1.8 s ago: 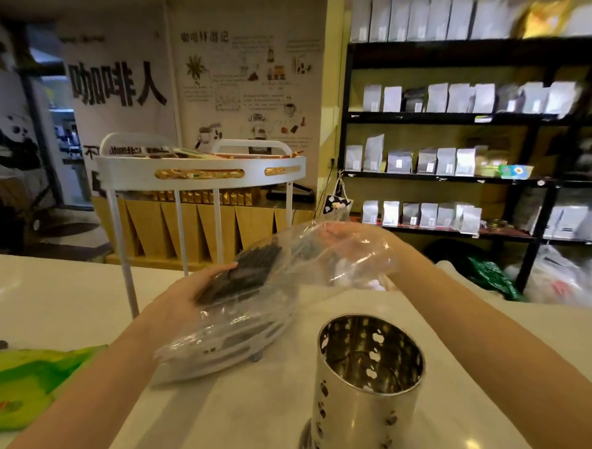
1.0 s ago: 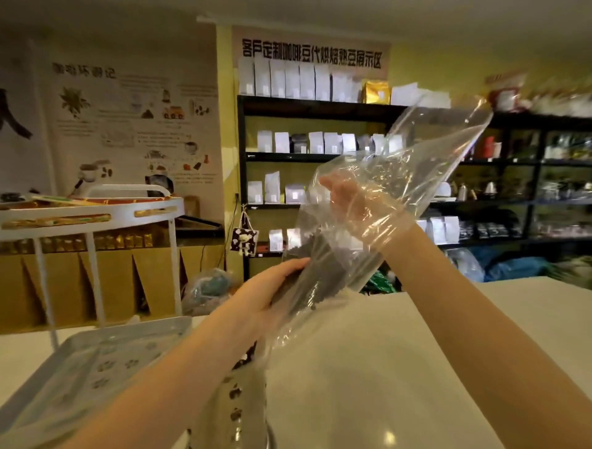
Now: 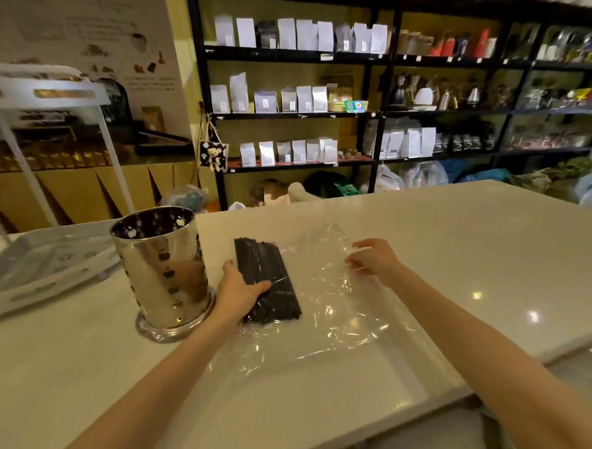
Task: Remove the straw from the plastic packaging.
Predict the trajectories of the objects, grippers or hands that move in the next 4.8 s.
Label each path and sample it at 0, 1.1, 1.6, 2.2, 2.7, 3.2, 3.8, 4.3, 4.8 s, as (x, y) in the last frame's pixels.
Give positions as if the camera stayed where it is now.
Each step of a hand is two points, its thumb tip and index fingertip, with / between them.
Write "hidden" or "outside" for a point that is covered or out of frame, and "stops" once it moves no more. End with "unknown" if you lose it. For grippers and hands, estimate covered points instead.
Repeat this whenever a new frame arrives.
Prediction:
clear plastic bag: (314, 296) (312, 296) (309, 297) (324, 312) (337, 316) (339, 315) (318, 310) (332, 262) (337, 231)
bundle of black straws: (267, 280) (260, 281) (261, 282) (264, 286) (273, 291) (274, 285) (273, 286) (287, 271) (284, 265)
left hand: (271, 280)/(240, 261) (250, 307)/(263, 288) (261, 314)/(266, 287) (293, 328)/(297, 303) (331, 380)/(341, 333) (303, 316)/(303, 289) (270, 283)/(244, 270) (268, 279)/(269, 280) (277, 260)/(292, 276)
right hand: (351, 261)/(352, 250) (258, 341)/(245, 328) (274, 327)/(271, 326) (295, 390)/(287, 392) (349, 439)/(346, 411) (369, 290)/(358, 288) (340, 268)/(354, 265) (312, 185)/(313, 192) (271, 141)/(270, 151)

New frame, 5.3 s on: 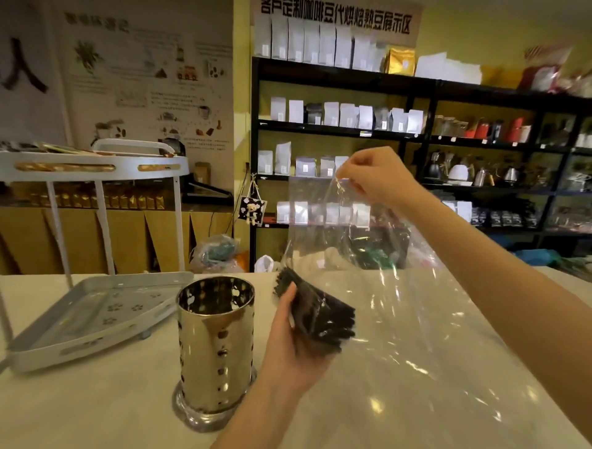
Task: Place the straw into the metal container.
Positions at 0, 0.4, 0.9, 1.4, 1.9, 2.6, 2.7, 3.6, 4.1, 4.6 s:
clear plastic bag: (379, 287) (323, 243) (275, 244) (275, 217) (266, 213) (251, 207) (250, 208) (248, 202) (247, 188) (248, 183)
bundle of black straws: (314, 310) (230, 230) (203, 217) (223, 182) (219, 173) (199, 170) (199, 175) (200, 227) (207, 264) (213, 283)
left hand: (306, 286)/(332, 296) (238, 201)/(247, 209) (214, 207)/(212, 213) (234, 183)/(232, 188) (229, 178)/(221, 175) (216, 185)/(198, 160) (214, 184)/(196, 158) (216, 201)/(193, 167) (214, 190)/(192, 148) (205, 176)/(186, 139)
right hand: (339, 172)/(341, 183) (321, 109)/(319, 120) (300, 159)/(300, 162) (289, 147)/(292, 149) (291, 148)/(292, 151) (297, 163)/(301, 176) (300, 164)/(300, 174) (308, 174)/(306, 182) (312, 168)/(309, 173) (311, 167)/(310, 174)

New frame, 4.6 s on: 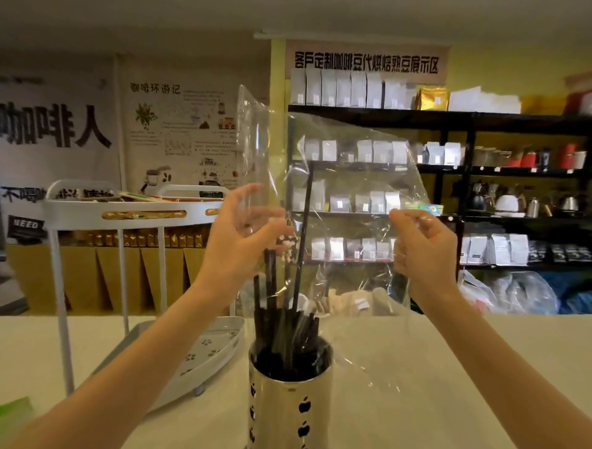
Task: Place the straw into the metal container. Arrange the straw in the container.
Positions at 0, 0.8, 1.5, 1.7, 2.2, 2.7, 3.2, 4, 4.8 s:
clear plastic bag: (328, 227) (329, 225) (342, 214) (351, 197) (418, 147) (501, 248) (453, 415) outside (406, 446)
left hand: (288, 221)/(266, 184) (295, 277)/(278, 239) (297, 296)/(283, 249) (292, 268)/(281, 229) (339, 196)/(332, 177) (439, 272)/(423, 235) (401, 448)/(401, 403) outside (314, 322)/(299, 268)
right hand: (395, 208)/(396, 215) (396, 189)/(394, 196) (410, 187)/(407, 194) (424, 174)/(419, 182) (508, 170)/(503, 163) (575, 238)/(568, 224) (511, 385)/(522, 362) (496, 421)/(476, 418) (334, 304)/(327, 292)

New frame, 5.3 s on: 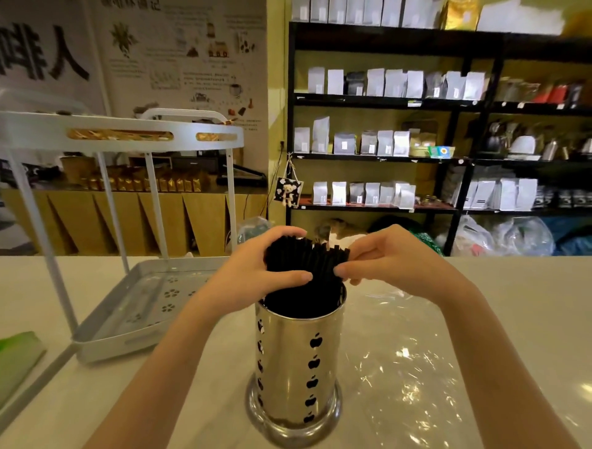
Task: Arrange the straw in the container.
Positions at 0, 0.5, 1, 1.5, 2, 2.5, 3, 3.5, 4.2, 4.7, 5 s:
single black straw: hidden (357, 242) (371, 194) (288, 211) (256, 217) hidden hidden hidden hidden hidden hidden
single black straw: hidden hidden hidden hidden hidden hidden (351, 222) (310, 171) (296, 218) hidden hidden
left hand: (313, 273)/(311, 229) (320, 248)/(320, 218) (286, 216)/(291, 191) (242, 152)/(244, 119) (243, 166)/(251, 129) (297, 267)/(308, 247) (306, 256)/(307, 218) (245, 164)/(242, 129) (307, 206)/(320, 163) (296, 269)/(303, 251) (325, 251)/(317, 211)
right hand: (332, 269)/(332, 273) (360, 206)/(353, 204) (453, 178)/(457, 166) (366, 206)/(357, 217) (328, 255)/(330, 234) (315, 263)/(317, 250) (372, 157)/(378, 145) (392, 182)/(389, 180) (335, 227)/(329, 225) (326, 231)/(319, 232) (387, 140)/(385, 143)

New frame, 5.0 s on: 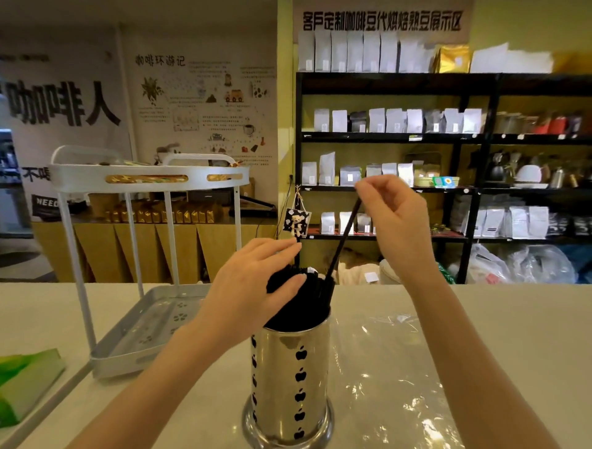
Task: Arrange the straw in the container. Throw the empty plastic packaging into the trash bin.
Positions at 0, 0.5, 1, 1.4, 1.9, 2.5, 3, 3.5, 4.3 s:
clear plastic bag: (393, 384) (393, 384) (393, 384) (393, 384) (393, 384) (428, 426) (441, 442) (445, 442) (498, 438)
single black straw: (343, 239) (344, 206) (275, 196) (283, 261) hidden hidden hidden hidden hidden
left hand: (307, 273)/(304, 240) (269, 222)/(276, 201) (247, 126)/(248, 108) (286, 224)/(292, 206) (294, 277)/(296, 261) outside/(413, 396) outside/(419, 404) (424, 432)/(382, 377) (411, 371)/(394, 336)
right hand: (359, 181)/(355, 183) (420, 187)/(408, 187) (311, 252)/(303, 253) (320, 247)/(311, 250) (309, 268)/(301, 266) (386, 217)/(374, 223) (453, 356)/(455, 361) (493, 413)/(520, 401) (591, 393)/(587, 371)

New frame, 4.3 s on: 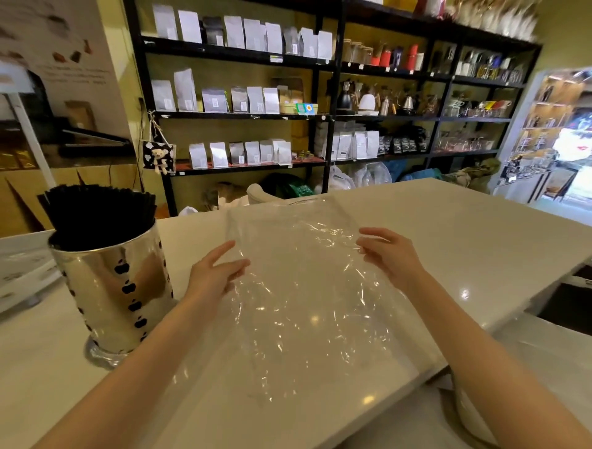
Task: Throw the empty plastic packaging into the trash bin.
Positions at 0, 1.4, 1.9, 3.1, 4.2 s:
clear plastic bag: (305, 287) (355, 201) (339, 279) hidden outside
left hand: (247, 262)/(235, 239) (277, 220)/(276, 219) (264, 270)/(220, 226) unknown
right hand: (357, 243)/(358, 231) (383, 167)/(385, 169) (373, 238)/(382, 204) outside outside

